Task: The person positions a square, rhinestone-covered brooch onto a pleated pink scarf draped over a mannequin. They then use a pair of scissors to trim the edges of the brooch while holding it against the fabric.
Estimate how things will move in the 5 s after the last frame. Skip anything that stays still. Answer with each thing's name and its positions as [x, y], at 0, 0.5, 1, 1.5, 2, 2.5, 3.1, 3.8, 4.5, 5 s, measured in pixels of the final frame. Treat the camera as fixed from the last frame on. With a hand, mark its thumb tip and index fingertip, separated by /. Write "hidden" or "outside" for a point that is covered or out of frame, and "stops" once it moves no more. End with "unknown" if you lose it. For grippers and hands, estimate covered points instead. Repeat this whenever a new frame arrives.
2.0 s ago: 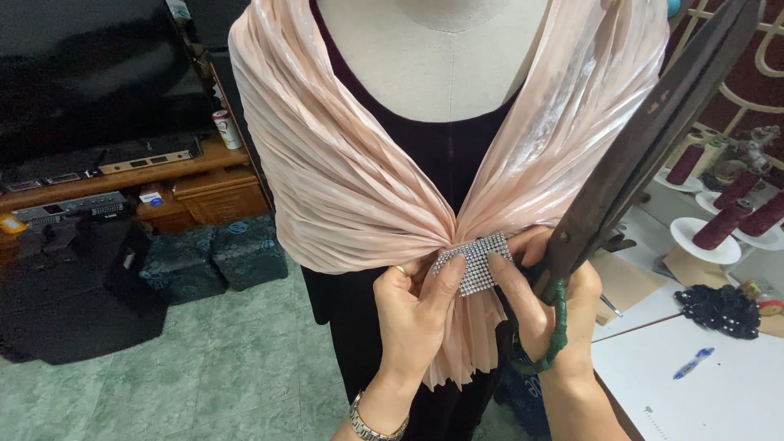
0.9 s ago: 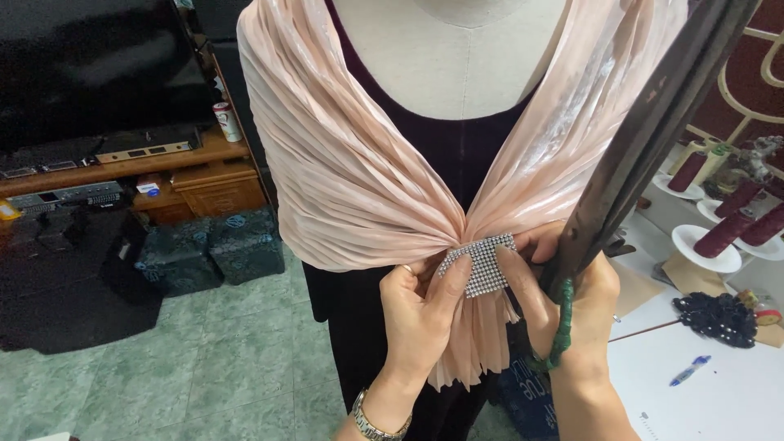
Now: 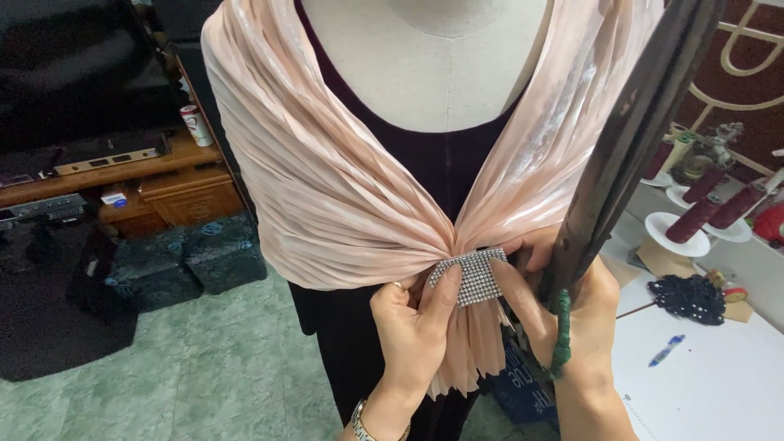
large green-handled tailor's scissors: [590, 218] [571, 211] [564, 209] [561, 209] [561, 207] [559, 203] [557, 203] [557, 203] [551, 201] [544, 199]
left hand: [456, 272]/[442, 309] [457, 270]/[446, 303] [456, 271]/[452, 294] [455, 270]/[456, 274] [454, 269]/[451, 284] [452, 269]/[448, 290] [453, 268]/[450, 287] [452, 269]/[450, 281] [454, 269]/[454, 281] [453, 279]/[447, 295]
right hand: [496, 262]/[531, 272] [491, 265]/[526, 270] [487, 263]/[523, 270] [487, 263]/[521, 270] [483, 264]/[521, 270] [482, 262]/[518, 269] [480, 259]/[518, 267] [481, 261]/[517, 270] [482, 258]/[516, 267] [481, 254]/[514, 265]

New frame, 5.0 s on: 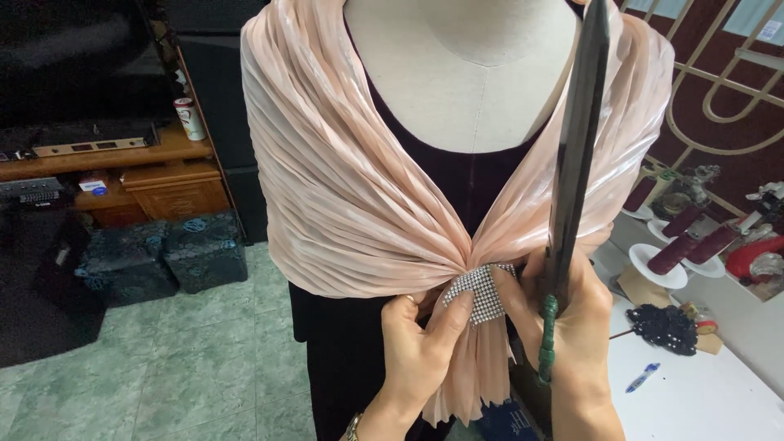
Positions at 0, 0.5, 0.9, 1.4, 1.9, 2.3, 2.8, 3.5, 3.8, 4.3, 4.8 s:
large green-handled tailor's scissors: [562, 224] [564, 226] [565, 226] [566, 226] [567, 227] [576, 232] [590, 246] [584, 235] stops
left hand: [470, 295]/[461, 310] [455, 289]/[460, 311] [457, 289]/[466, 296] [455, 290]/[467, 296] [456, 289]/[465, 302] [456, 289]/[466, 290] [455, 290]/[464, 295] [453, 287]/[462, 296] [452, 288]/[459, 305] [452, 288]/[457, 310] [461, 296]/[461, 302]

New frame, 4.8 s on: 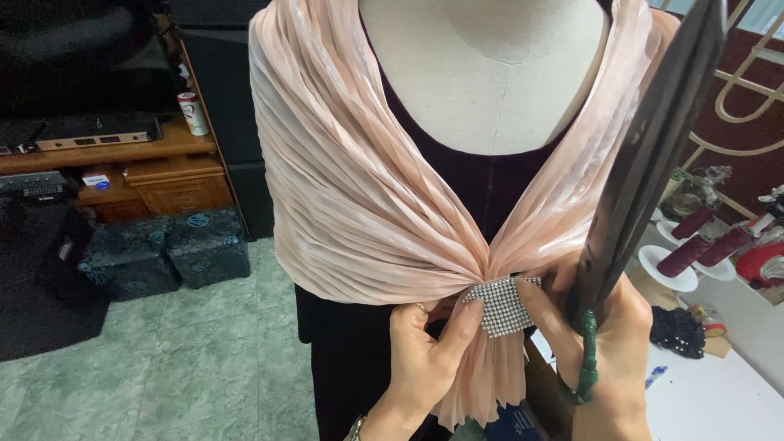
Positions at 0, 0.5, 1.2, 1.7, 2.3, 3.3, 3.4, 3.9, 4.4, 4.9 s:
silver rhinestone mesh brooch: [500, 305] [496, 306] [496, 305] [497, 306] [495, 304] [502, 303] [503, 304] [505, 303] [504, 305] [515, 336]
large green-handled tailor's scissors: [608, 239] [602, 239] [602, 240] [597, 236] [591, 233] [576, 231] [577, 231] [577, 239] [567, 241] [630, 293]
left hand: [478, 305]/[476, 310] [476, 303]/[475, 311] [475, 298]/[476, 292] [475, 298]/[476, 301] [476, 297]/[477, 292] [489, 298]/[475, 318] [489, 298]/[476, 320] [491, 297]/[477, 321] [491, 300]/[483, 308] [463, 347]/[435, 302]
right hand: [522, 284]/[559, 295] [519, 284]/[554, 296] [519, 286]/[552, 296] [516, 286]/[551, 297] [512, 283]/[548, 294] [517, 284]/[557, 297] [519, 283]/[561, 298] [522, 291]/[563, 301] [519, 291]/[557, 300] [539, 325]/[581, 348]

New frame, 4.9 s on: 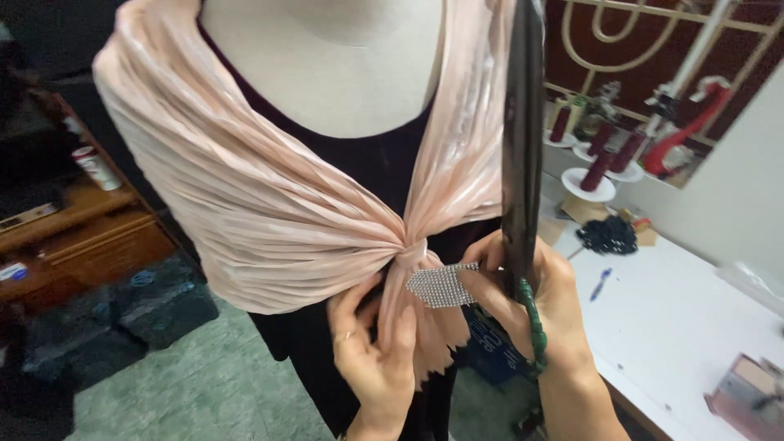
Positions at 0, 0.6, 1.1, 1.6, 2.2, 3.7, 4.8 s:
silver rhinestone mesh brooch: [442, 285] [490, 382] outside outside outside outside outside
large green-handled tailor's scissors: [521, 218] [631, 379] outside outside outside outside outside
left hand: [404, 310]/[372, 279] [498, 401]/[493, 351] outside outside outside outside outside
right hand: [459, 270]/[496, 277] [518, 385]/[556, 406] outside outside outside outside outside

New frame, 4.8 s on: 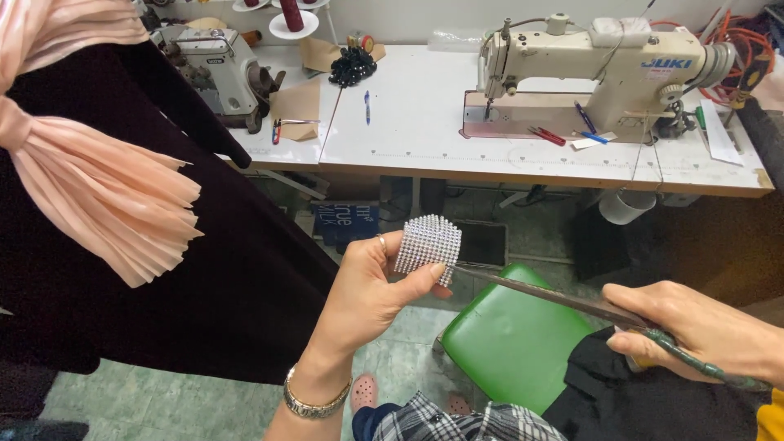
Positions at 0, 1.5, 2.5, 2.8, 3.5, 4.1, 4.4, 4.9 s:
silver rhinestone mesh brooch: [429, 247] [421, 230] [423, 231] [425, 231] stops
large green-handled tailor's scissors: [598, 311] [583, 312] [541, 317] stops
left hand: [444, 269]/[449, 256] [438, 255]/[438, 230] [450, 250]/[443, 241] [452, 252]/[445, 243] [459, 249]/[451, 240] [456, 246]/[450, 250] [455, 245]/[454, 245] [454, 245]/[447, 258]
right hand: [603, 340]/[640, 330] [585, 343]/[620, 338] [550, 354]/[561, 357] [548, 352]/[564, 355] [549, 344]/[569, 348] stops

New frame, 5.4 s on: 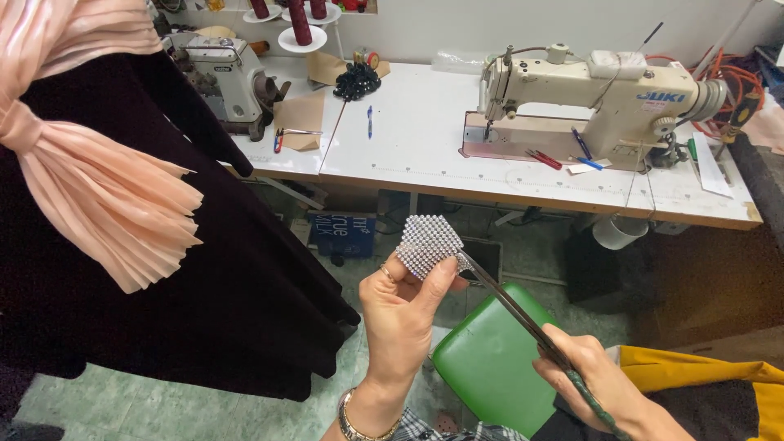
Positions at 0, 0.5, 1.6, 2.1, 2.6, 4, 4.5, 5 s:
large green-handled tailor's scissors: [534, 331] [550, 333] [567, 339] [568, 341] [572, 347] stops
left hand: [453, 263]/[449, 267] [439, 257]/[440, 245] [437, 259]/[436, 264] [437, 264]/[438, 268] [433, 263]/[437, 266] [431, 263]/[436, 260] [437, 265]/[440, 258] [439, 268]/[438, 276]
right hand: [537, 358]/[560, 368] [553, 365]/[567, 366] [582, 375]/[570, 353] [589, 380]/[571, 335] [587, 381]/[593, 390] [581, 372]/[611, 375] [580, 374]/[614, 373] [589, 382]/[615, 385]

